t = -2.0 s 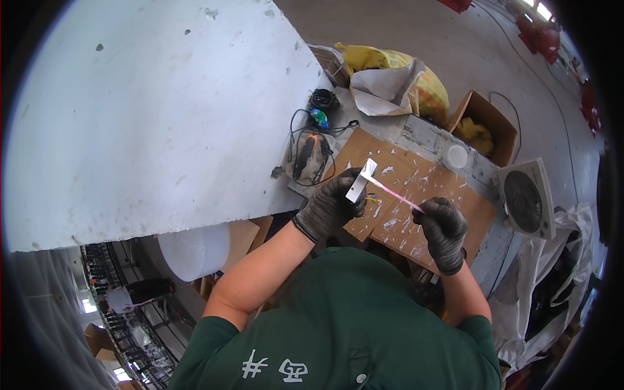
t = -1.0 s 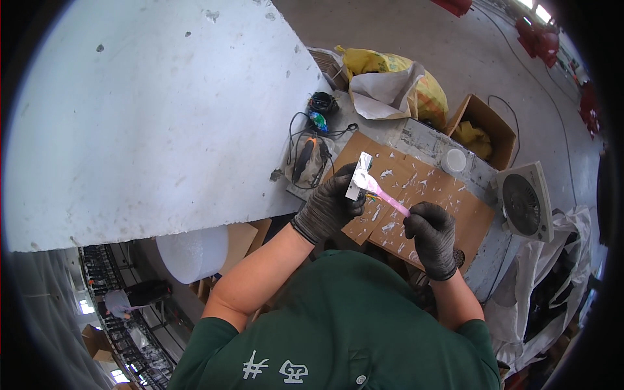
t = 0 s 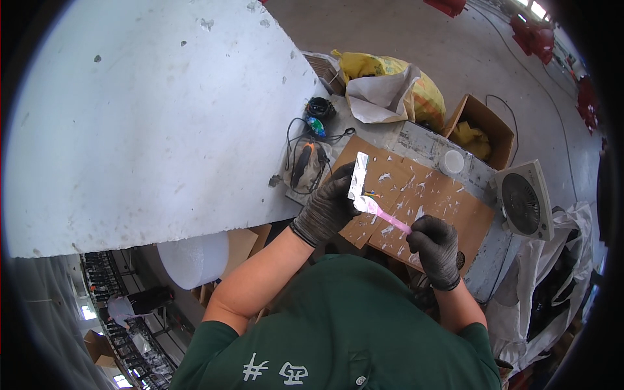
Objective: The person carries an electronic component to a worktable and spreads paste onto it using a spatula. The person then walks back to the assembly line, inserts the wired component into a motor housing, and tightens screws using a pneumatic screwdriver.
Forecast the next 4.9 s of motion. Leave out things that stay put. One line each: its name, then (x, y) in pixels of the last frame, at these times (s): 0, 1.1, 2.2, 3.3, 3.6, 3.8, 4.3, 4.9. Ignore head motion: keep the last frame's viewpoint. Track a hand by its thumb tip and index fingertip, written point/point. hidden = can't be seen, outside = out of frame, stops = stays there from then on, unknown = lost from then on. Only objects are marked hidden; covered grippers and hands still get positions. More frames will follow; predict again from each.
circuit board with metal plate and colored wires: (359, 176) (310, 200) (302, 370) outside outside outside (212, 367) (183, 338)
pink plastic spatula: (385, 216) (458, 176) hidden hidden hidden hidden hidden hidden
left hand: (354, 181)/(363, 163) (318, 216)/(320, 199) (306, 370)/(306, 369) outside outside outside (214, 368)/(214, 369) (184, 336)/(184, 336)
right hand: (409, 238)/(410, 233) (463, 183)/(462, 187) (349, 237)/(345, 230) (231, 323)/(232, 322) (224, 326)/(221, 323) (224, 324)/(223, 315) (211, 317)/(214, 311) (176, 281)/(178, 279)

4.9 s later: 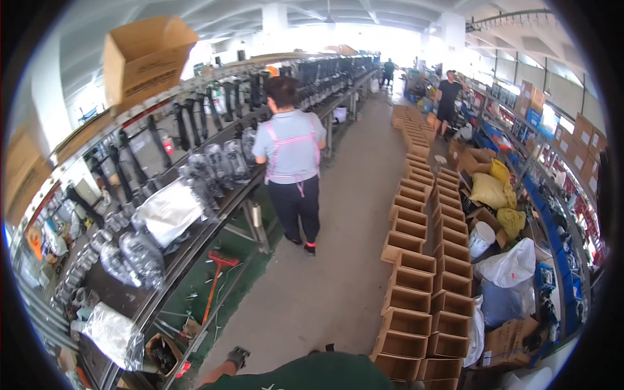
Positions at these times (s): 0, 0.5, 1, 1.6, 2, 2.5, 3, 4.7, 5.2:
circuit board with metal plate and colored wires: (244, 351) (363, 231) (383, 166) (360, 139) (355, 129) (351, 120) hidden (375, 95) (378, 94)
left hand: (250, 355)/(251, 354) (360, 234)/(360, 237) (377, 168)/(378, 171) (358, 141)/(358, 143) (339, 165)/(336, 167) (353, 122)/(353, 123) (361, 119)/(361, 121) (374, 95)/(374, 96) (378, 94)/(377, 95)
right hand: (415, 373)/(416, 374) (418, 329)/(418, 337) (432, 217)/(430, 220) (423, 200)/(421, 202) (415, 134)/(415, 135) (410, 147)/(411, 152) (410, 121)/(410, 123) (405, 103)/(406, 105) (409, 100)/(409, 101)

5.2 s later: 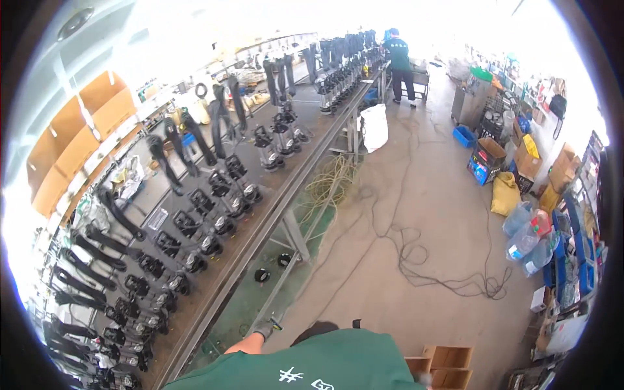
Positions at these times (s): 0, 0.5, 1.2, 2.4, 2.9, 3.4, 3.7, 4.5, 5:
circuit board with metal plate and colored wires: (275, 323) (326, 254) (375, 176) (408, 113) (432, 87) (450, 67) (453, 66) (445, 59) (430, 55)
left hand: (273, 321)/(270, 323) (327, 245)/(327, 248) (377, 178)/(378, 180) (409, 115)/(410, 114) (433, 87)/(433, 89) (449, 68)/(449, 69) (452, 67)/(453, 68) (444, 59)/(444, 57) (430, 56)/(430, 54)
right hand: (415, 372)/(416, 371) (456, 276)/(456, 277) (478, 184)/(477, 186) (472, 122)/(472, 123) (458, 92)/(458, 93) (454, 70)/(454, 72) (455, 67)/(454, 68) (448, 61)/(448, 62) (432, 56)/(433, 57)

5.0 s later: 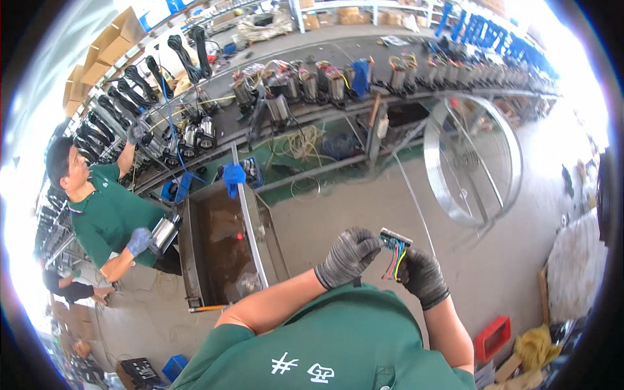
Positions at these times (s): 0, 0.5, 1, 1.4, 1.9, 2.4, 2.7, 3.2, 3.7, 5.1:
circuit board with metal plate and colored wires: (395, 242) (347, 124) (299, 80) (277, 74) (276, 83) (274, 81) (276, 82) (277, 84) (276, 85) (272, 81)
left hand: (376, 251)/(380, 245) (340, 136)/(338, 128) (291, 97)/(292, 90) (267, 90)/(269, 82) (270, 92)/(269, 87) (275, 91)/(276, 82) (275, 93)/(276, 88) (275, 95)/(275, 91) (273, 96)/(274, 92) (240, 131)/(239, 130)
right hand: (413, 250)/(407, 261) (365, 133)/(365, 138) (314, 89)/(311, 84) (291, 81)/(289, 78) (289, 89)/(287, 86) (287, 88)/(286, 85) (290, 89)/(285, 84) (299, 93)/(295, 88) (305, 94)/(302, 89) (332, 102)/(334, 103)

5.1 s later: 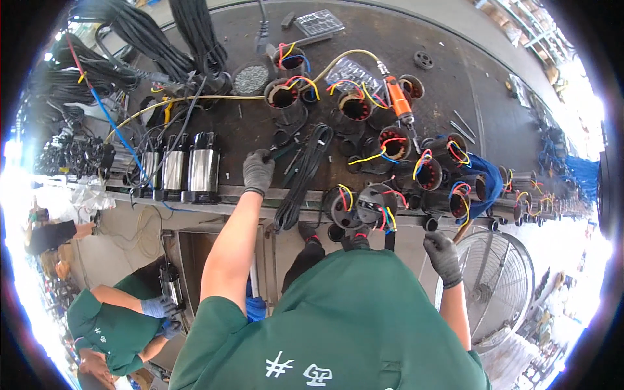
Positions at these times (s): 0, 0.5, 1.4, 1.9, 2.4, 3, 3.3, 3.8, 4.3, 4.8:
bundled black power cord: (305, 175) (305, 176) (297, 161) (296, 167) (310, 182) stops
green-handled pliers: (288, 154) (288, 154) (288, 154) (288, 154) (288, 154) (284, 178) (286, 181) (286, 177) (270, 167) (254, 170)
left hand: (270, 161)/(267, 153) (292, 176)/(280, 165) (289, 198)/(280, 177) (290, 206)/(283, 183) (294, 183)/(292, 170) (280, 197)/(277, 188) (282, 204)/(276, 186) (286, 200)/(282, 186) (276, 192)/(270, 183) (272, 189)/(261, 179)
right hand: (428, 242)/(429, 237) (434, 136)/(436, 127) (406, 113)/(412, 106) (405, 113)/(412, 107) (409, 114)/(416, 105) (411, 114)/(416, 108) stops

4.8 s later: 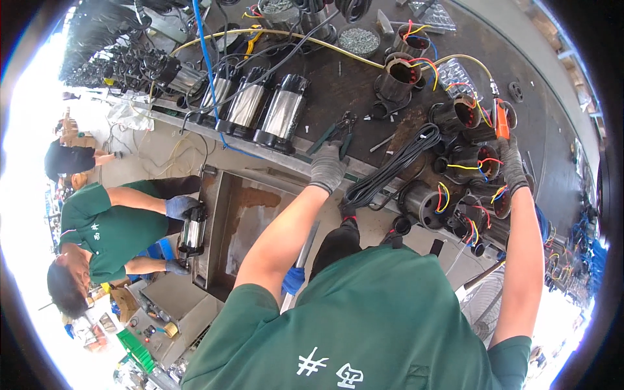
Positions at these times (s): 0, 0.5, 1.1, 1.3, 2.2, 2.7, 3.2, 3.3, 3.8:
bundled black power cord: (394, 165) (403, 162) (403, 166) (403, 166) (403, 166) (403, 166) (406, 156) (405, 155) (385, 172)
left hand: (347, 159)/(338, 144) (365, 189)/(363, 172) (358, 244)/(354, 230) (360, 251)/(353, 239) (351, 268)/(344, 260) (358, 251)/(351, 241) (381, 187)/(374, 158) (380, 187)/(376, 159) (371, 189)/(379, 175)
right hand: (499, 137)/(501, 133) (496, 136)/(499, 132) (529, 184)/(528, 170) (541, 229)/(541, 220) (519, 256)/(523, 249) (499, 227)/(510, 212) (504, 222)/(509, 217) stops

